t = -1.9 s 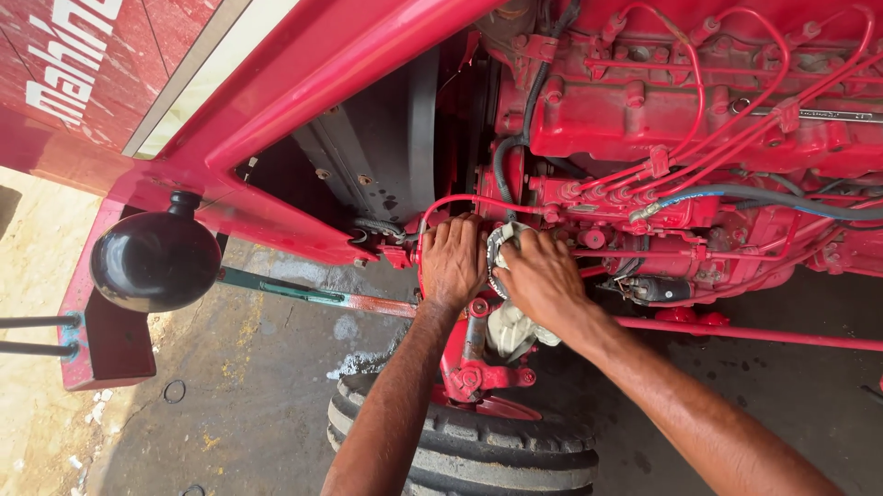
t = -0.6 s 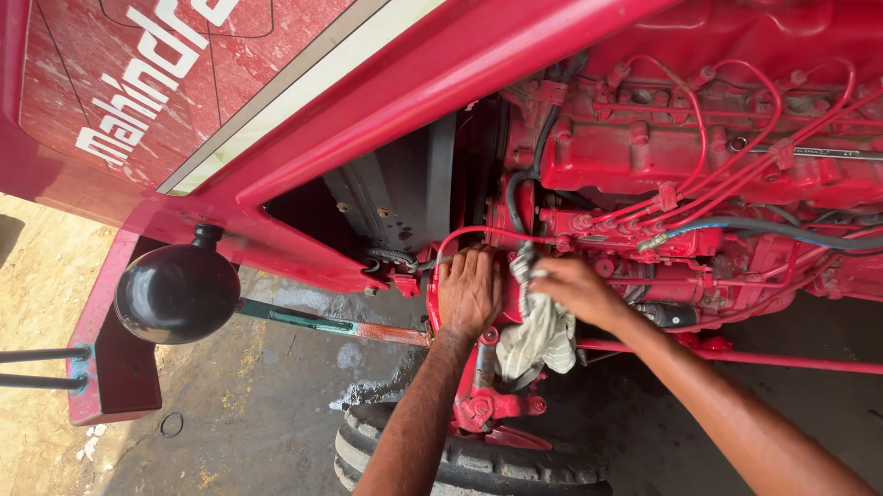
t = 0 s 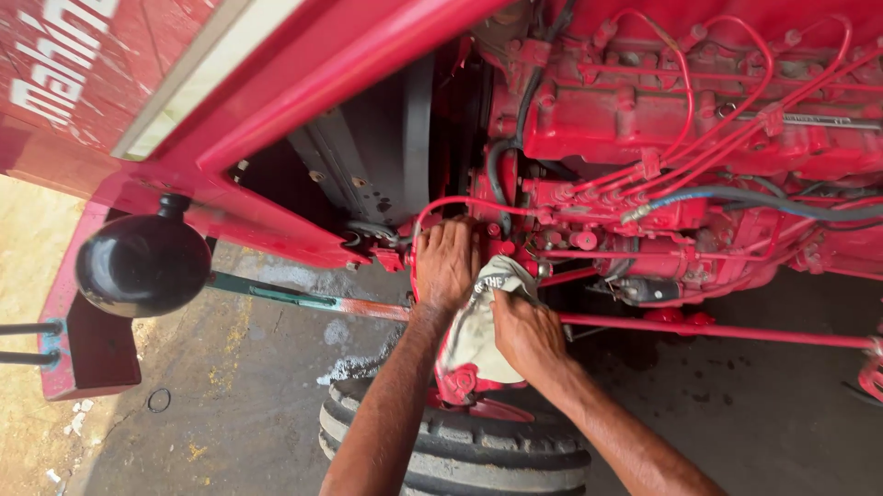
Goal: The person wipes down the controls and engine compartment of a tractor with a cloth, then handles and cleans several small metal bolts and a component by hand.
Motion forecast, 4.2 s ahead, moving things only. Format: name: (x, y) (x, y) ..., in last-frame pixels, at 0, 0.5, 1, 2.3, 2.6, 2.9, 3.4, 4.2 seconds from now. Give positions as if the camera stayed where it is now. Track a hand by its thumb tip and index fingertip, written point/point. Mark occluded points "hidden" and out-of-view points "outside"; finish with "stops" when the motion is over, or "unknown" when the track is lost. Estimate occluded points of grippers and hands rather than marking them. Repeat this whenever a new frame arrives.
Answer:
pale green cloth with lettered band: (486, 320) (470, 326) (457, 326) (414, 314) (438, 258) (447, 265) (452, 254) (458, 256)
left hand: (474, 236)/(467, 218) (469, 233)/(466, 213) (391, 208)/(414, 201) (401, 333)/(403, 303) (446, 283)/(435, 257) (447, 260)/(444, 238) (463, 243)/(444, 231) (466, 267)/(444, 254)
right hand: (495, 308)/(501, 301) (462, 322)/(467, 311) (470, 307)/(478, 287) (414, 342)/(406, 305) (443, 276)/(437, 241) (484, 248)/(474, 239) (481, 224)/(475, 207) (542, 271)/(530, 267)

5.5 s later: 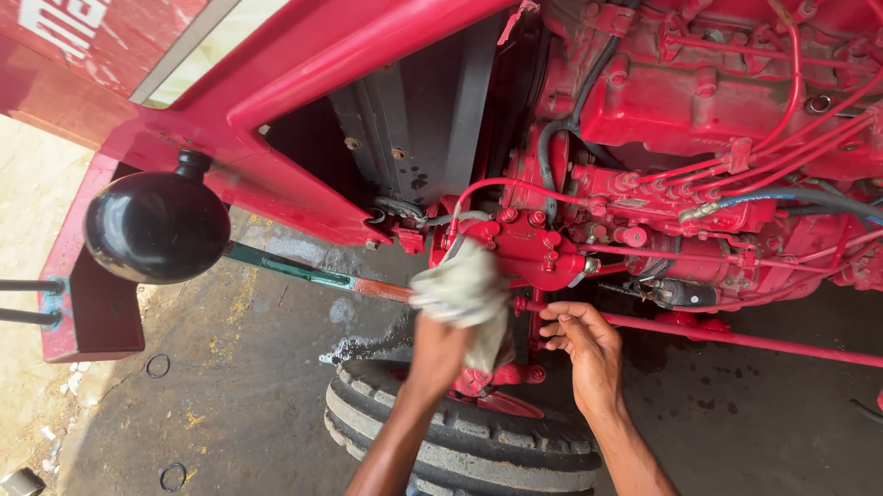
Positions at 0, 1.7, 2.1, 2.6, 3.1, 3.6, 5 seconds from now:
pale green cloth with lettered band: (466, 296) (506, 281) (520, 265) (455, 338) (426, 367) (450, 419) (459, 338)
left hand: (476, 311)/(479, 282) (545, 272)/(518, 244) (561, 271)/(543, 260) (426, 356)/(449, 318) (375, 349)/(403, 324) (392, 390)/(423, 385) (522, 305)/(538, 300)
right hand: (566, 316)/(553, 312) (530, 315)/(522, 306) (572, 339)/(562, 330) (543, 348)/(532, 335) (496, 379)/(485, 359) (403, 327)/(416, 326) (483, 225)/(484, 221)

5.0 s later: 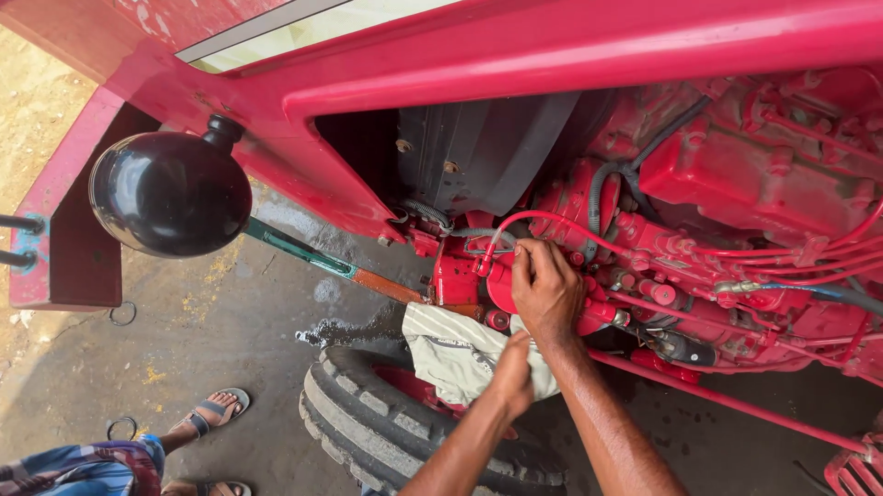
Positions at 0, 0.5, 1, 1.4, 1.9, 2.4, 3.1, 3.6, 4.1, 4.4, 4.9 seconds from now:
pale green cloth with lettered band: (462, 354) (457, 350) (435, 333) (460, 303) (471, 328) (463, 329) (453, 312) (461, 322) (466, 335) (465, 325) (457, 307)
left hand: (535, 332)/(553, 331) (447, 321)/(482, 318) (428, 311)/(450, 309) (470, 296)/(488, 293) (480, 320)/(497, 319) (489, 316)/(506, 314) (459, 286)/(481, 293) (489, 290)/(498, 292) (507, 320)/(524, 317) (518, 315)/(524, 322) (472, 285)/(487, 289)

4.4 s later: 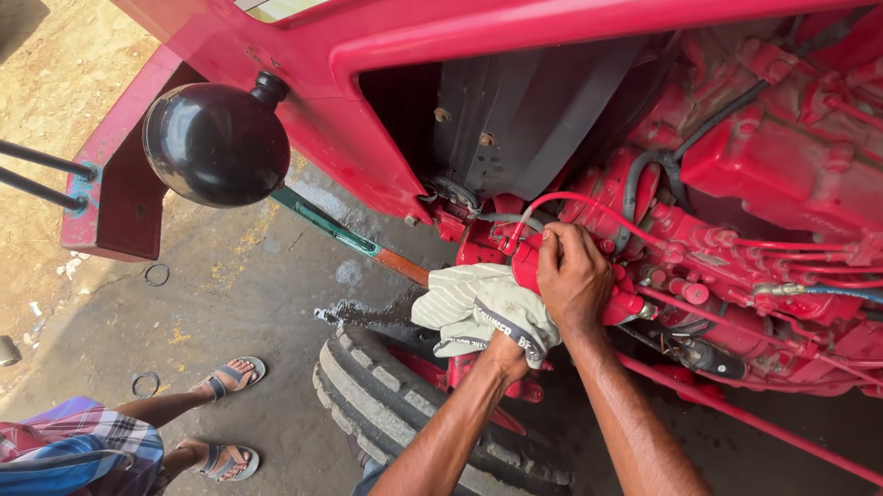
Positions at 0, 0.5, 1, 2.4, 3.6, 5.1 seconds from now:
pale green cloth with lettered band: (483, 309) (478, 289) (483, 298) (474, 284) (477, 298) (468, 311)
left hand: (538, 304)/(544, 312) (495, 270)/(509, 274) (500, 281)/(510, 287) (501, 249)/(522, 250) (491, 283)/(505, 290) (468, 294)/(492, 299)

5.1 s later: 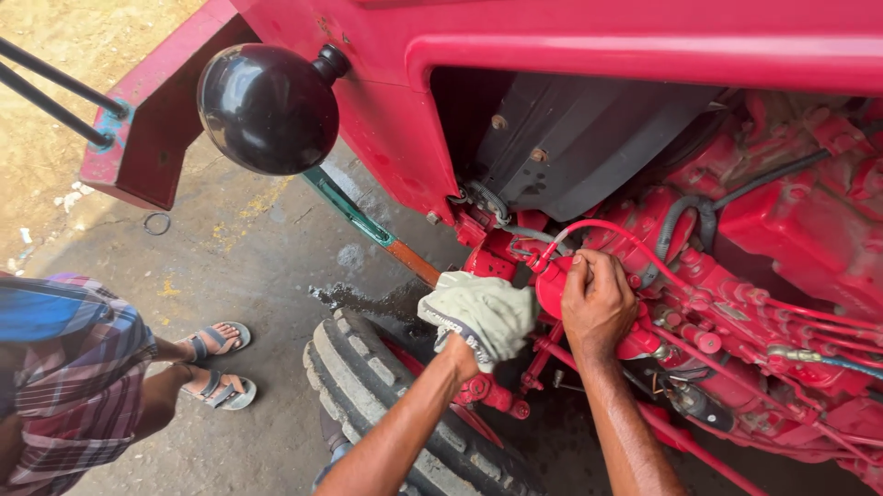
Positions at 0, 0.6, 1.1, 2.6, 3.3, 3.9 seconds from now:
pale green cloth with lettered band: (479, 313) (496, 315) (495, 301) (497, 314) (494, 309) (415, 448)
left hand: (482, 296)/(504, 305) (541, 310)/(555, 308) (512, 286)/(528, 294) (551, 322)/(559, 316) (534, 292)/(529, 290) (646, 470)/(647, 457)
right hand: (581, 256)/(583, 255) (584, 250)/(586, 249) (586, 250)/(588, 247) (585, 252)/(587, 249) (582, 257)/(586, 255) (553, 266)/(556, 269)

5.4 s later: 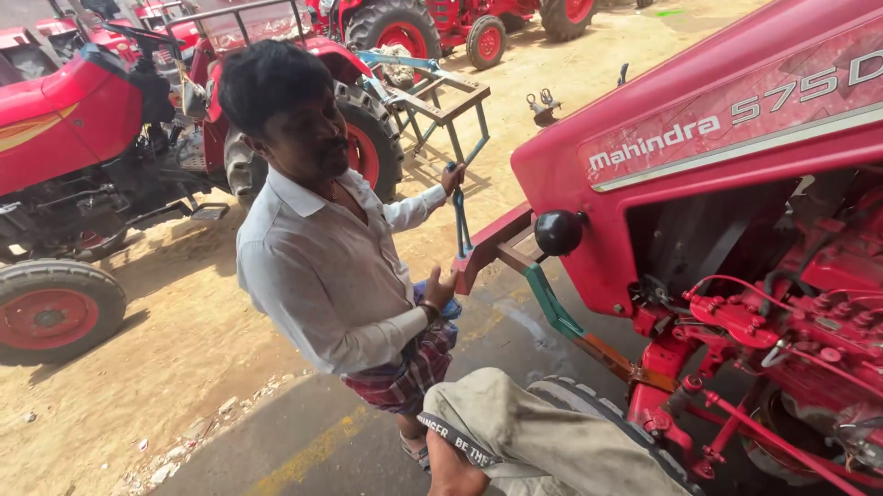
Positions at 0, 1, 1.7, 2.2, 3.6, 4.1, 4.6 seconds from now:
pale green cloth with lettered band: (538, 438) outside outside outside outside outside hidden
left hand: (438, 404)/(476, 384) (728, 480)/(752, 494) outside outside outside outside outside
right hand: (562, 389)/(555, 374) outside outside outside outside outside outside

